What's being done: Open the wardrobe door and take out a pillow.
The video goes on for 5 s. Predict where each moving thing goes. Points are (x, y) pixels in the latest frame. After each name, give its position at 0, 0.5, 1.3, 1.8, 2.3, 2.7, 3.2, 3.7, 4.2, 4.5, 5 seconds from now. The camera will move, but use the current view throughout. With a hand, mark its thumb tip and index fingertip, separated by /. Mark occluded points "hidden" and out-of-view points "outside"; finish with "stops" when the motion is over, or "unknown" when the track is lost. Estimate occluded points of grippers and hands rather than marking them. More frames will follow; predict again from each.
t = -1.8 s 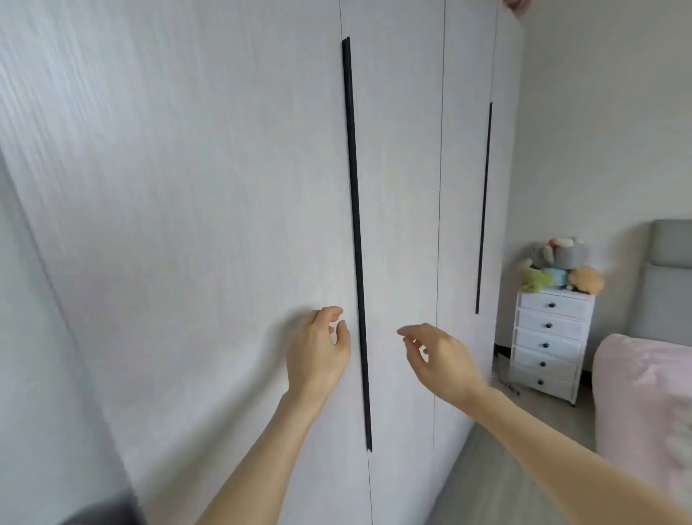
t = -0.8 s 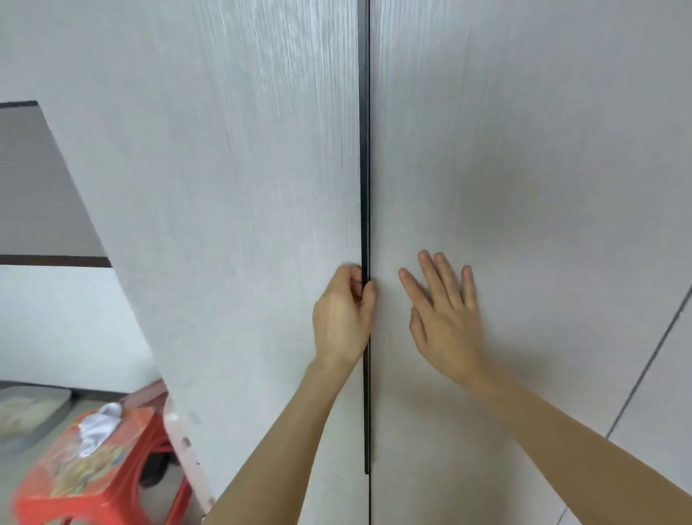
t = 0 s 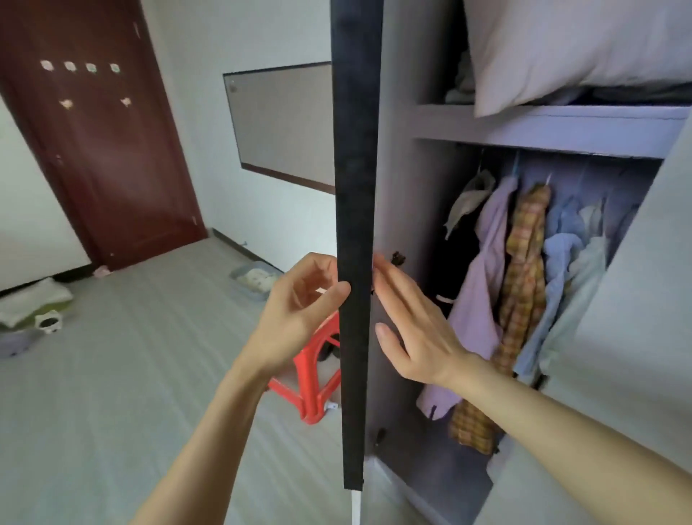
wardrobe door with long black handle: (355, 238) (275, 203) outside stops
plain wardrobe door without handle: (622, 368) (622, 368) (622, 368) outside outside hidden hidden hidden hidden hidden hidden
pale pink pillow with bow: (578, 45) (578, 45) (578, 45) (578, 45) (578, 45) (578, 45) (578, 45) (578, 45) (578, 45) outside outside
left hand: (349, 282)/(349, 283) (183, 254)/(187, 235) (472, 281)/(466, 252) (587, 282)/(583, 242) (642, 444)/outside unknown
right hand: (375, 315)/(368, 259) (266, 286)/(246, 263) (567, 265)/(563, 250) outside/(668, 239) outside unknown

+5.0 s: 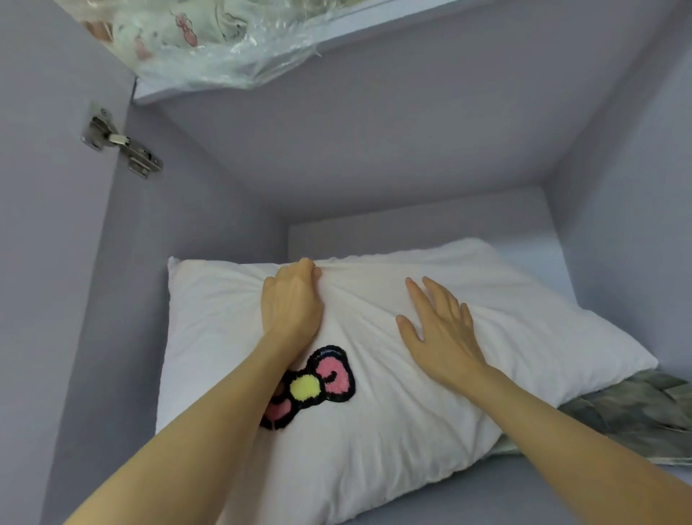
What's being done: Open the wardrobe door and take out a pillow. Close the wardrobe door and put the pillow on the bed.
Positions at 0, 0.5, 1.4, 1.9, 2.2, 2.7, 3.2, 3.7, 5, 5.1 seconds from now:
wardrobe door with long black handle: (52, 238) (52, 238) (52, 238) (52, 238) (52, 238) outside hidden outside outside outside
left hand: (301, 270)/(307, 284) (47, 175)/(96, 200) unknown
right hand: (400, 314)/(409, 277) (354, 264)/(361, 195) unknown

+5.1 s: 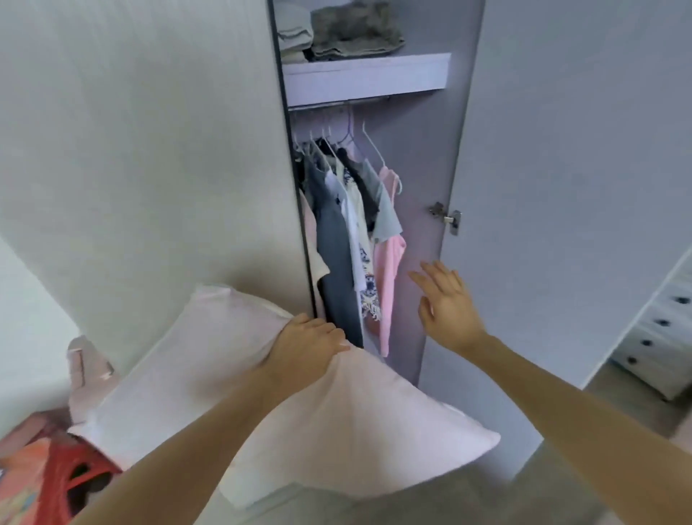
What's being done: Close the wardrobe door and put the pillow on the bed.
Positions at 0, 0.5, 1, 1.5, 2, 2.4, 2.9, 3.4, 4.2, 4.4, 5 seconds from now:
plain wardrobe door without handle: (562, 206) (562, 206) outside (575, 209) (444, 155) (422, 133) (429, 131) (429, 131) (429, 131) (429, 131) hidden
pale pink pillow with bow: (292, 401) (489, 465) (468, 399) (365, 436) (267, 429) (256, 381) (259, 374) (275, 366) (282, 374) (239, 397) outside
left hand: (329, 355)/(329, 356) (506, 402)/(481, 398) (512, 368)/(501, 359) (399, 379)/(390, 372) (295, 361)/(279, 356) (271, 319)/(257, 334) (287, 316)/(267, 327) (302, 318)/(284, 329) (279, 318)/(263, 328) (228, 325)/(214, 348) outside
right hand: (428, 303)/(416, 279) (677, 326)/outside (682, 289)/outside (510, 316)/(544, 270) (368, 280)/(366, 233) (353, 254)/(340, 213) (344, 231)/(325, 208) (332, 217)/(324, 204) (315, 293)/(302, 278) (266, 386)/(257, 331) outside

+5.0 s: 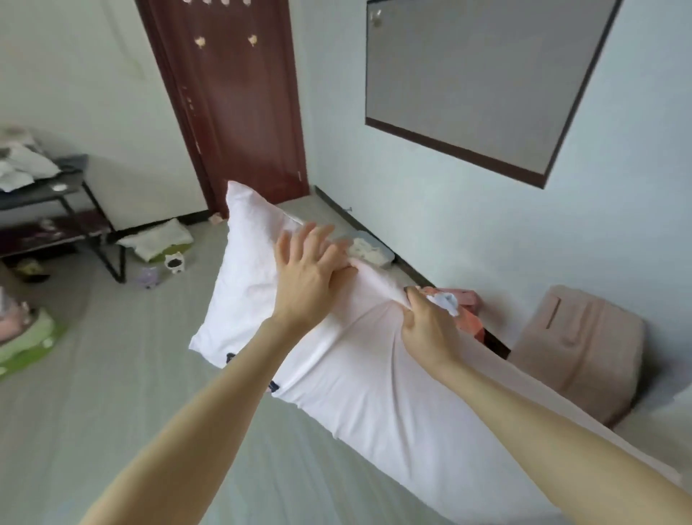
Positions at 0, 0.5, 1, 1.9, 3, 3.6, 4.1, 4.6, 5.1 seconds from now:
pale pink pillow with bow: (362, 357) (154, 304) outside hidden hidden hidden hidden hidden hidden
left hand: (348, 266)/(343, 249) (97, 244)/(91, 255) outside unknown
right hand: (412, 310)/(405, 303) (159, 249)/(160, 250) outside unknown

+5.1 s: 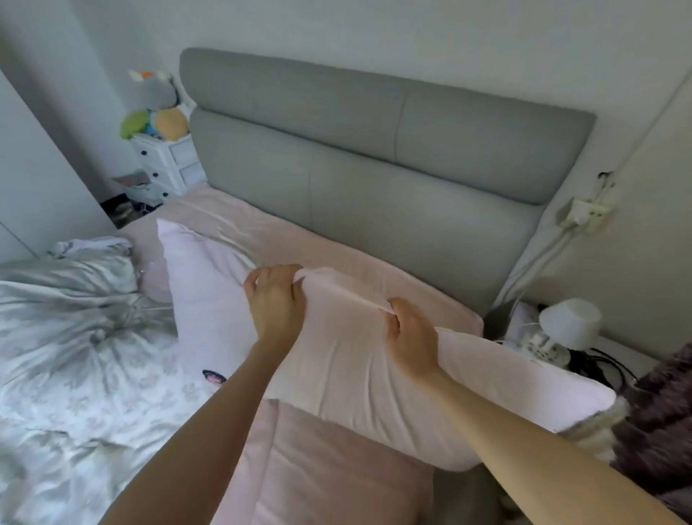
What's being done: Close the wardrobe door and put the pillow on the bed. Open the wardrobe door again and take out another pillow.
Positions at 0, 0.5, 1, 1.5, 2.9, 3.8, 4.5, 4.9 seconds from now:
pale pink pillow with bow: (346, 352) (354, 226) (349, 236) (349, 251) (363, 242) (411, 259) hidden hidden
left hand: (289, 279)/(295, 271) (295, 213)/(296, 214) (318, 261)/(305, 252) (323, 287)/(293, 300) (408, 299)/(381, 285) (368, 358)/(355, 354) outside unknown
right hand: (390, 307)/(389, 300) (359, 223)/(359, 226) (358, 246)/(354, 240) (362, 252)/(365, 242) (427, 274)/(429, 261) (402, 340)/(392, 339) outside unknown

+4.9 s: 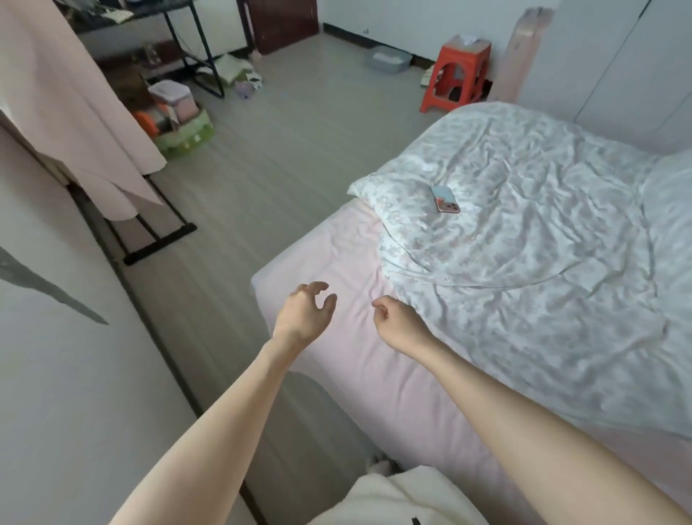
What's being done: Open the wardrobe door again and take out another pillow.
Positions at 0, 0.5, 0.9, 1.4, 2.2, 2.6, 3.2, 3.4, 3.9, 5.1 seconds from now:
left hand: (331, 293)/(324, 283) (203, 181)/(202, 181) (132, 152)/(131, 151) (176, 104)/(180, 105) (292, 24)/(297, 27) (358, 12)/(363, 15) outside outside outside outside
right hand: (378, 308)/(372, 302) (252, 186)/(251, 190) (184, 152)/(186, 154) (215, 113)/(218, 117) (314, 40)/(317, 44) (374, 29)/(377, 34) (461, 9)/(464, 14) (487, 6)/(489, 12) (567, 6)/(569, 13) outside

